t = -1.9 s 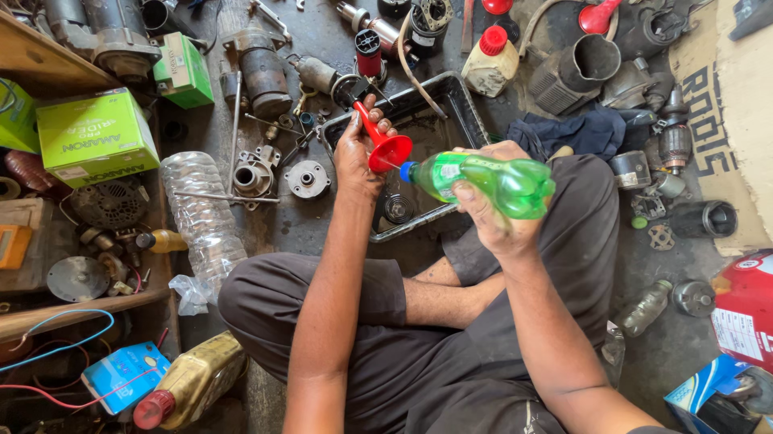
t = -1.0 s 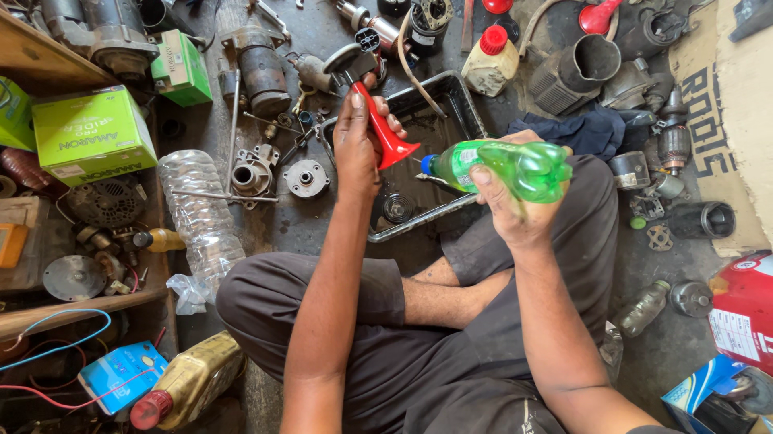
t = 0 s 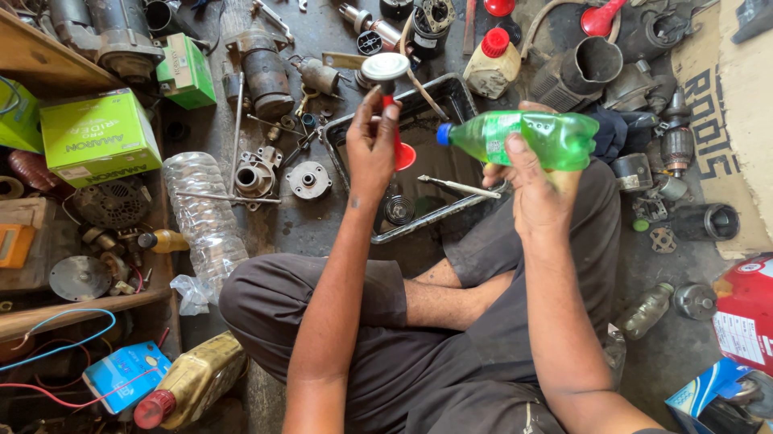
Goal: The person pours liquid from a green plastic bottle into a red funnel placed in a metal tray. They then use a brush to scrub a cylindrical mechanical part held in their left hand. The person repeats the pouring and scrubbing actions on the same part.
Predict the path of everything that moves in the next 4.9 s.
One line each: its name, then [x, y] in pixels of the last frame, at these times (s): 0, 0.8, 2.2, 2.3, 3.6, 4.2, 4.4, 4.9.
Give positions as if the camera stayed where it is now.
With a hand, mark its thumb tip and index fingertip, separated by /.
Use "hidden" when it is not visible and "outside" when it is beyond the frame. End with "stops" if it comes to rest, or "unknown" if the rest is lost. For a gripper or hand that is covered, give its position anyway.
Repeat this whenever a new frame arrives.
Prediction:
green plastic bottle with blue cap: [522, 139] [505, 146] [515, 147] [514, 147] [532, 151] [542, 149] [545, 148] [556, 148]
red funnel-shaped horn with metal base and bracket: [390, 117] [415, 127] [408, 116] [410, 116] [417, 118] [418, 129] [426, 144] [427, 147]
left hand: [394, 108]/[384, 86] [427, 134]/[404, 97] [421, 126]/[396, 91] [413, 119]/[401, 88] [407, 116]/[427, 105] [433, 131]/[433, 124] [434, 126]/[440, 134] [441, 146]/[434, 126]
right hand: [512, 138]/[526, 106] [485, 148]/[501, 129] [496, 148]/[506, 140] [495, 149]/[505, 141] [513, 152]/[528, 138] [524, 149]/[551, 132] [527, 147]/[554, 132] [541, 148]/[577, 133]

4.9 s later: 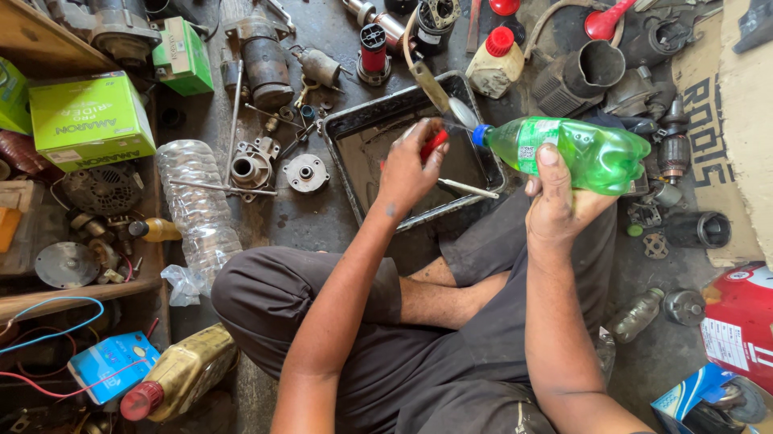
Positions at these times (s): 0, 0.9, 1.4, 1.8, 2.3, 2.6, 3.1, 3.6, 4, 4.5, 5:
green plastic bottle with blue cap: [564, 151] [566, 148] [542, 151] [538, 146] [535, 146] [535, 147] [535, 149] [537, 148] [536, 146] stops
red funnel-shaped horn with metal base and bracket: [432, 145] [432, 183] [428, 193] [429, 192] [425, 195] [432, 191] [410, 192] [402, 199] [409, 197] stops
left hand: [447, 144]/[440, 124] [451, 147]/[444, 121] [435, 126]/[449, 145] [438, 147]/[437, 122] [426, 124]/[443, 145] [437, 139]/[429, 133] [427, 122]/[437, 150] [441, 138]/[448, 133] [434, 136]/[446, 130] [429, 126]/[444, 124] [426, 135]/[427, 132]
right hand: [549, 150]/[585, 136] [550, 147]/[593, 129] [526, 151]/[539, 138] [518, 144]/[528, 134] [518, 144]/[526, 134] [517, 146]/[525, 136] [517, 148]/[526, 137] [519, 144]/[526, 137] [516, 145]/[528, 132] [508, 144]/[519, 133] [512, 143]/[522, 133]

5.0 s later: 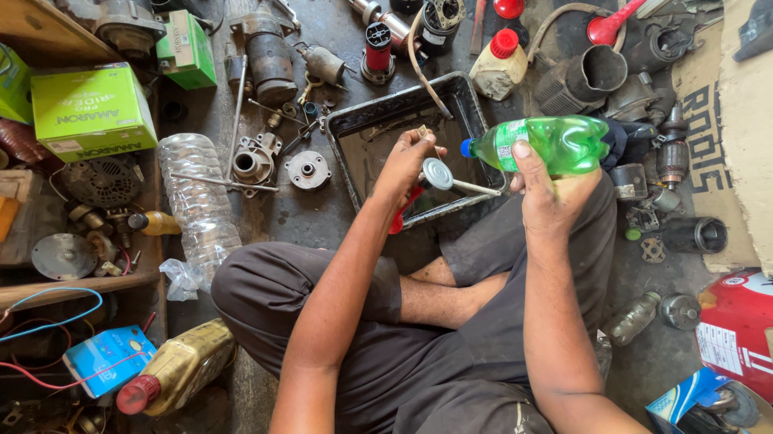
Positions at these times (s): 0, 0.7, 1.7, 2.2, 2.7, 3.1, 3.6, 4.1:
green plastic bottle with blue cap: [540, 145] [563, 129] [515, 154] [543, 149] [555, 147] [540, 150] [566, 146] [572, 146]
red funnel-shaped horn with metal base and bracket: [413, 197] [452, 166] [444, 137] [452, 133] [457, 129] [459, 134] stops
left hand: [432, 136]/[432, 133] [422, 125]/[430, 127] [405, 118]/[417, 116] [418, 114]/[430, 113] [433, 120]/[441, 113] [438, 131]/[438, 116] stops
right hand: [520, 145]/[529, 135] [555, 134]/[561, 99] [488, 152]/[499, 141] [518, 141]/[528, 133] [529, 139]/[540, 131] [515, 144]/[526, 137] [539, 137]/[552, 134] [544, 138]/[556, 135]

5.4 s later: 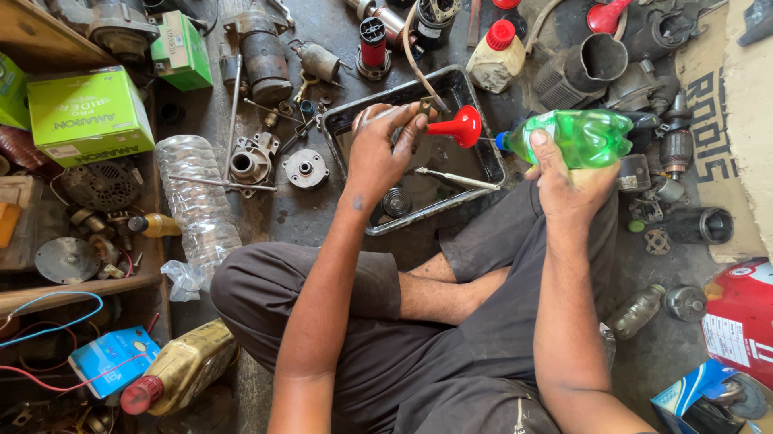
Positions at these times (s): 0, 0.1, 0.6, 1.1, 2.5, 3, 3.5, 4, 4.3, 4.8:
green plastic bottle with blue cap: [568, 137] [566, 138] [561, 139] [557, 141] [522, 163] stops
red funnel-shaped horn with metal base and bracket: [442, 128] [441, 128] [434, 137] [437, 146] [422, 165] [427, 163] stops
left hand: [425, 123]/[427, 110] [423, 118]/[427, 108] [410, 107]/[416, 105] [387, 102]/[401, 105] [402, 109]/[401, 121] [411, 111]/[404, 116] stops
right hand: [539, 131]/[556, 122] [537, 131]/[551, 123] [530, 134]/[544, 124] [526, 135]/[544, 123] [490, 161]/[508, 147] [496, 153]/[517, 140] stops

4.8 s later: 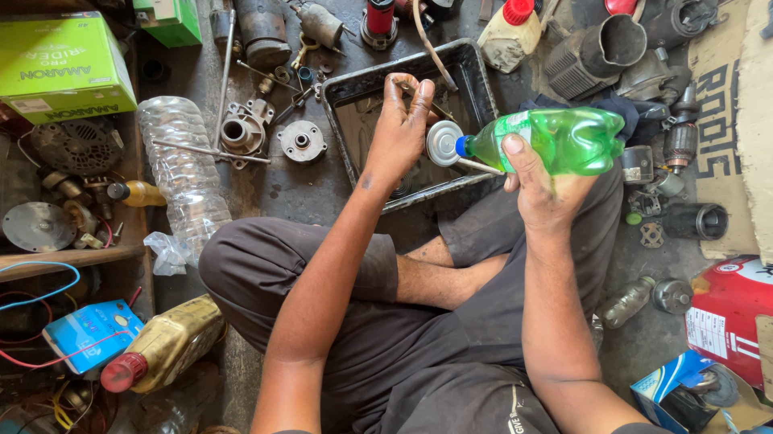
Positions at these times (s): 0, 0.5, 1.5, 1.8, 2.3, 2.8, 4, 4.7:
green plastic bottle with blue cap: [545, 142] [544, 143] [542, 143] [543, 143] [542, 144] [541, 144] [592, 114] [600, 116]
red funnel-shaped horn with metal base and bracket: [440, 145] [440, 146] [440, 146] [440, 147] [440, 147] [440, 147] [430, 103] [423, 67]
left hand: [428, 83]/[420, 89] [430, 83]/[420, 89] [429, 86]/[421, 92] [429, 86]/[422, 91] [429, 85]/[422, 93] [429, 86]/[423, 93] [411, 81]/[426, 81] [343, 72]/[360, 78]
right hand: [513, 138]/[534, 124] [514, 137]/[535, 123] [511, 138]/[532, 122] [512, 139]/[534, 121] [512, 138]/[532, 124] [511, 139]/[532, 125] [593, 107]/[576, 101] [602, 111]/[585, 107]

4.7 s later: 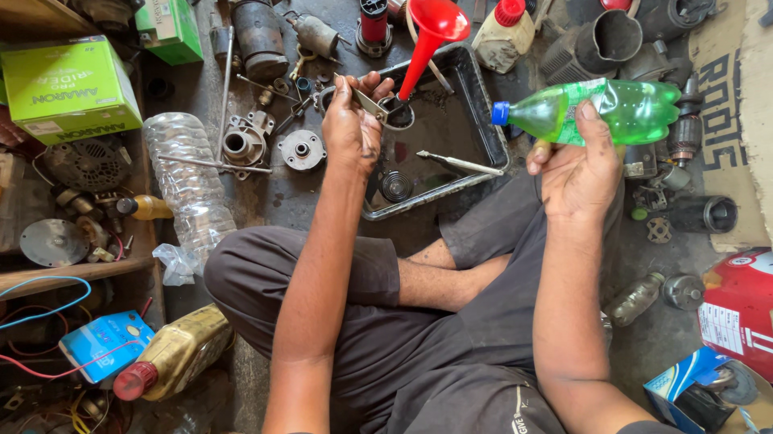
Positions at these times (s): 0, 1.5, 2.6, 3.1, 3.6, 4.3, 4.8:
green plastic bottle with blue cap: [589, 112] [611, 129] [569, 209] [566, 211] [568, 214] [580, 222] [577, 219]
red funnel-shaped horn with metal base and bracket: [415, 70] [414, 146] [417, 141] [416, 140] [416, 140] [413, 138] [421, 142]
left hand: [337, 78]/[354, 83] [327, 63]/[357, 99] [323, 64]/[352, 98] [326, 65]/[355, 99] [327, 65]/[356, 99] [321, 66]/[350, 100] [330, 67]/[357, 101]
right hand: [591, 108]/[575, 104] [594, 131]/[606, 97] [521, 193]/[560, 165] [519, 198]/[550, 171] [518, 204]/[555, 169] [532, 212]/[564, 185] [530, 210]/[570, 183]

